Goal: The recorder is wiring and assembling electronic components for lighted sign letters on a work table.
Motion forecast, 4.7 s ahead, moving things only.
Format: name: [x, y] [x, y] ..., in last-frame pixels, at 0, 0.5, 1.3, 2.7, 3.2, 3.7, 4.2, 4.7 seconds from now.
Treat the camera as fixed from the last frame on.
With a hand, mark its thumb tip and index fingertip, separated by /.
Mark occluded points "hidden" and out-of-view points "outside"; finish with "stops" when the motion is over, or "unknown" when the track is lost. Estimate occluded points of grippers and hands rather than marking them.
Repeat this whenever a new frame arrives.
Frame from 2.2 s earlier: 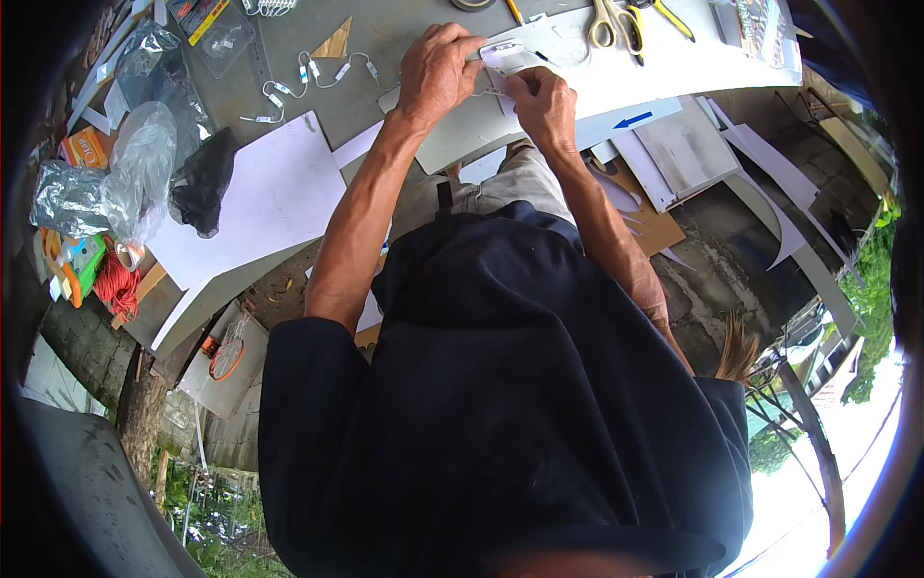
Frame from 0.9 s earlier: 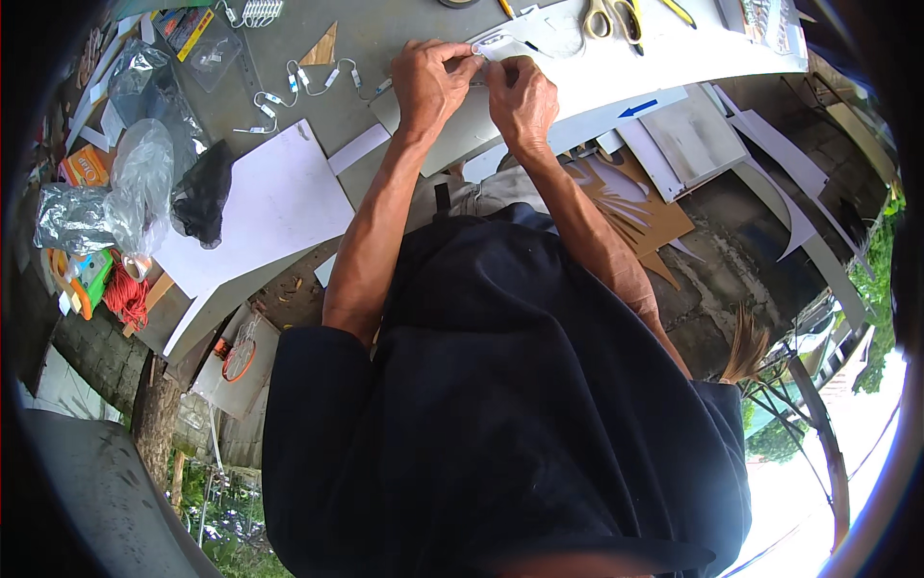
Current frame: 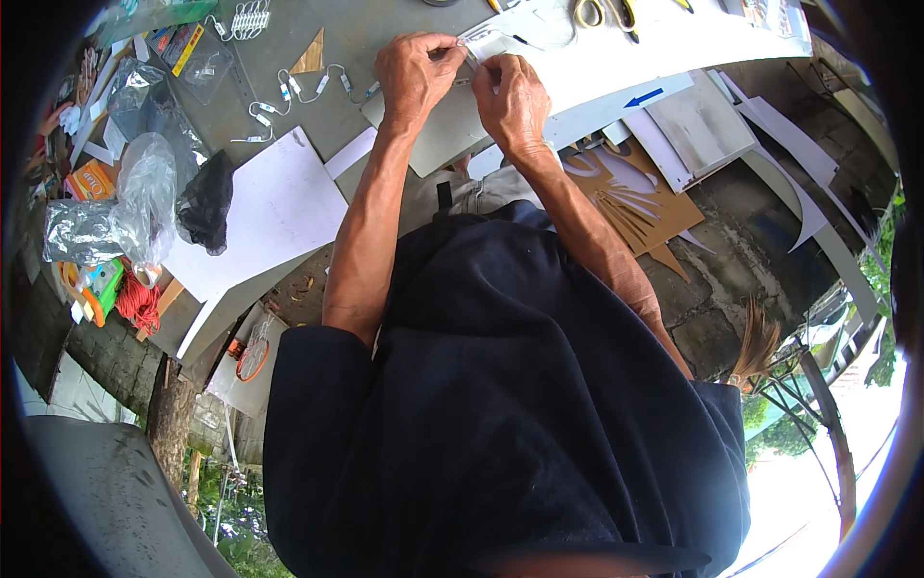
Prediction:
right hand: [481, 73]/[490, 72] [480, 73]/[490, 73] [480, 71]/[490, 72] [483, 69]/[490, 70] [482, 68]/[489, 68] [482, 53]/[492, 57] [481, 54]/[493, 56] [478, 62]/[481, 57]

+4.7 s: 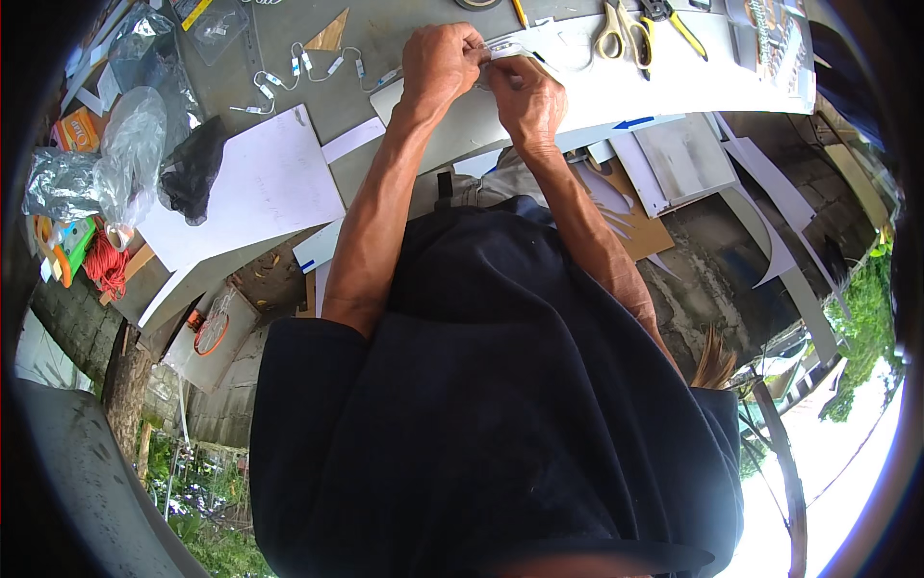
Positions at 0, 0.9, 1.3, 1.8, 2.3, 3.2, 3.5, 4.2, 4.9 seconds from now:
short white LED module string with wires: [489, 56] [489, 54] [491, 75] [485, 93] [490, 87] [479, 91] [480, 92] [493, 92] [514, 66]
white letter E cutout: [504, 51] [504, 51] [504, 51] [504, 51] [504, 51] [504, 51] [504, 51] [504, 51] [499, 100]
left hand: [488, 50]/[479, 45] [485, 52]/[476, 41] [458, 97]/[460, 78] [480, 106]/[478, 106] [486, 103]/[478, 103] [488, 110]/[482, 108] [485, 108]/[483, 110] [484, 101]/[494, 104] [500, 74]/[505, 54]
right hand: [493, 70]/[496, 66] [497, 61]/[505, 61] [515, 114]/[510, 119] [496, 101]/[485, 104] [491, 90]/[487, 101] [548, 101]/[534, 87] [565, 104]/[566, 87] [498, 103]/[500, 103] [533, 71]/[536, 66]

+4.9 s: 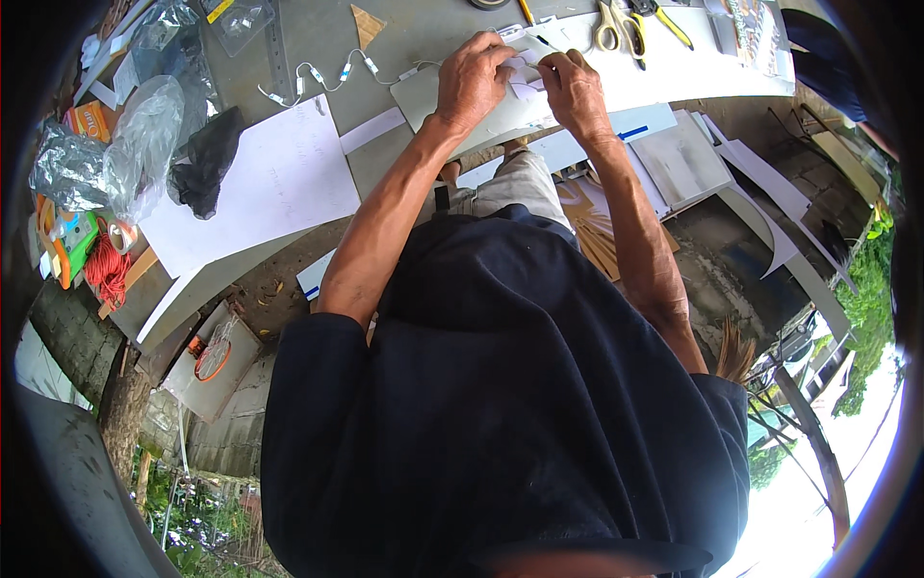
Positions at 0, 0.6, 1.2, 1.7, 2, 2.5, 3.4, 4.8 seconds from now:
left hand: [510, 71]/[514, 51] [505, 65]/[506, 56] [513, 59]/[511, 51] [515, 58]/[506, 50] [511, 57]/[500, 48] [509, 57]/[498, 49] [506, 60]/[500, 52] [490, 61]/[495, 32]
right hand: [540, 67]/[542, 64] [534, 58]/[537, 55] [531, 60]/[533, 57] [532, 68]/[536, 66] [520, 74]/[517, 77] [509, 78]/[507, 84] [523, 73]/[532, 59] [533, 70]/[535, 67]

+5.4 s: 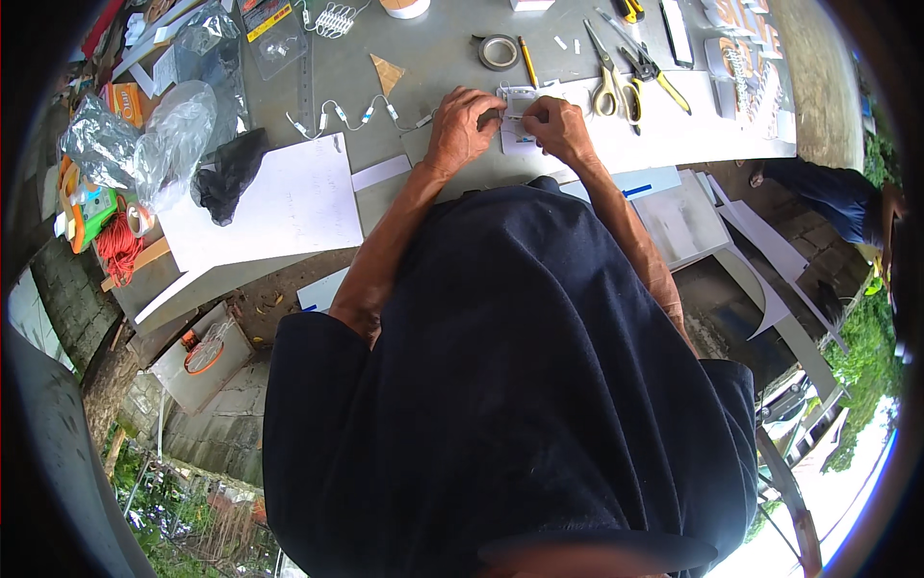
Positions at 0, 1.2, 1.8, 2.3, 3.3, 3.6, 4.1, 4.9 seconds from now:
short white LED module string with wires: [515, 117] [519, 116] [521, 116] [521, 116] [524, 118] [519, 131] [521, 126] [535, 108]
white letter E cutout: [517, 121] [520, 119] [523, 117] [524, 117] [529, 115] [529, 115] [529, 115] [538, 113]
left hand: [497, 120]/[501, 107] [503, 123]/[509, 109] [507, 122]/[510, 109] [508, 116]/[512, 108] [512, 117]/[514, 111] [516, 125]/[522, 119] [519, 136]/[524, 103] [521, 122]/[536, 85]
right hand: [527, 119]/[528, 118] [533, 121]/[533, 121] [535, 121]/[536, 121] [534, 121]/[536, 122] [536, 123]/[536, 126] [524, 139]/[524, 147] [528, 132]/[520, 141] [542, 120]/[544, 109]

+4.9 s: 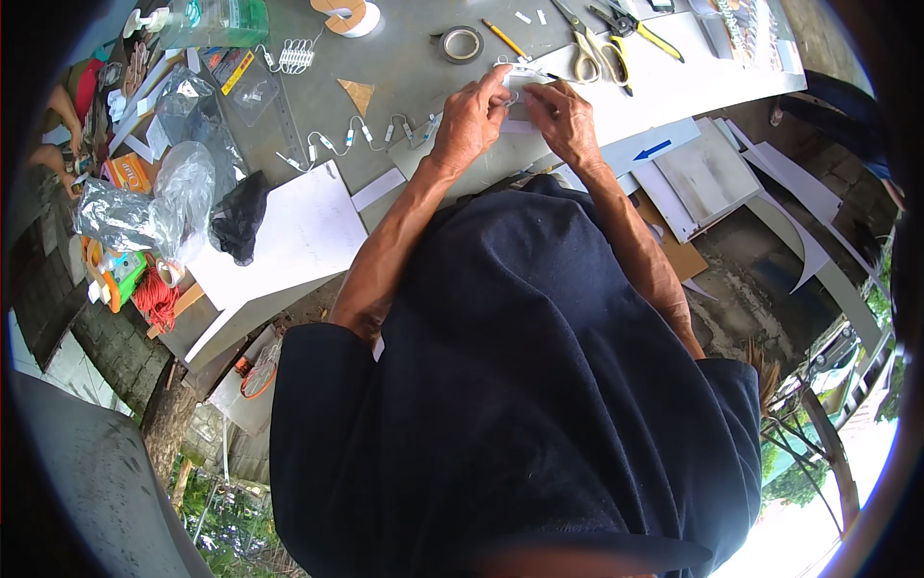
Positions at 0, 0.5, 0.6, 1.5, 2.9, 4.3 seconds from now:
left hand: [506, 109]/[509, 67] [509, 105]/[517, 63] [512, 110]/[515, 63] [513, 112]/[507, 87] [510, 99]/[505, 95] [509, 96]/[511, 90]

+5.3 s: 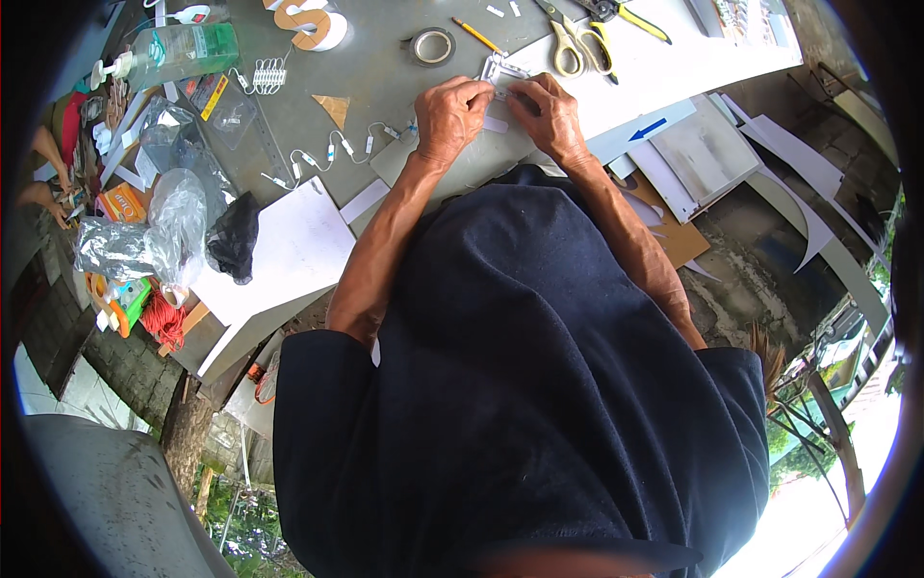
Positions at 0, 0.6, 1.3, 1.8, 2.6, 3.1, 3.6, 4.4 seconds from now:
right hand: [513, 103]/[513, 88] [508, 103]/[516, 95] [513, 105]/[519, 96] [515, 109]/[520, 95] [517, 112]/[521, 96] [515, 112]/[518, 95] [515, 116]/[508, 96] [513, 117]/[499, 101]

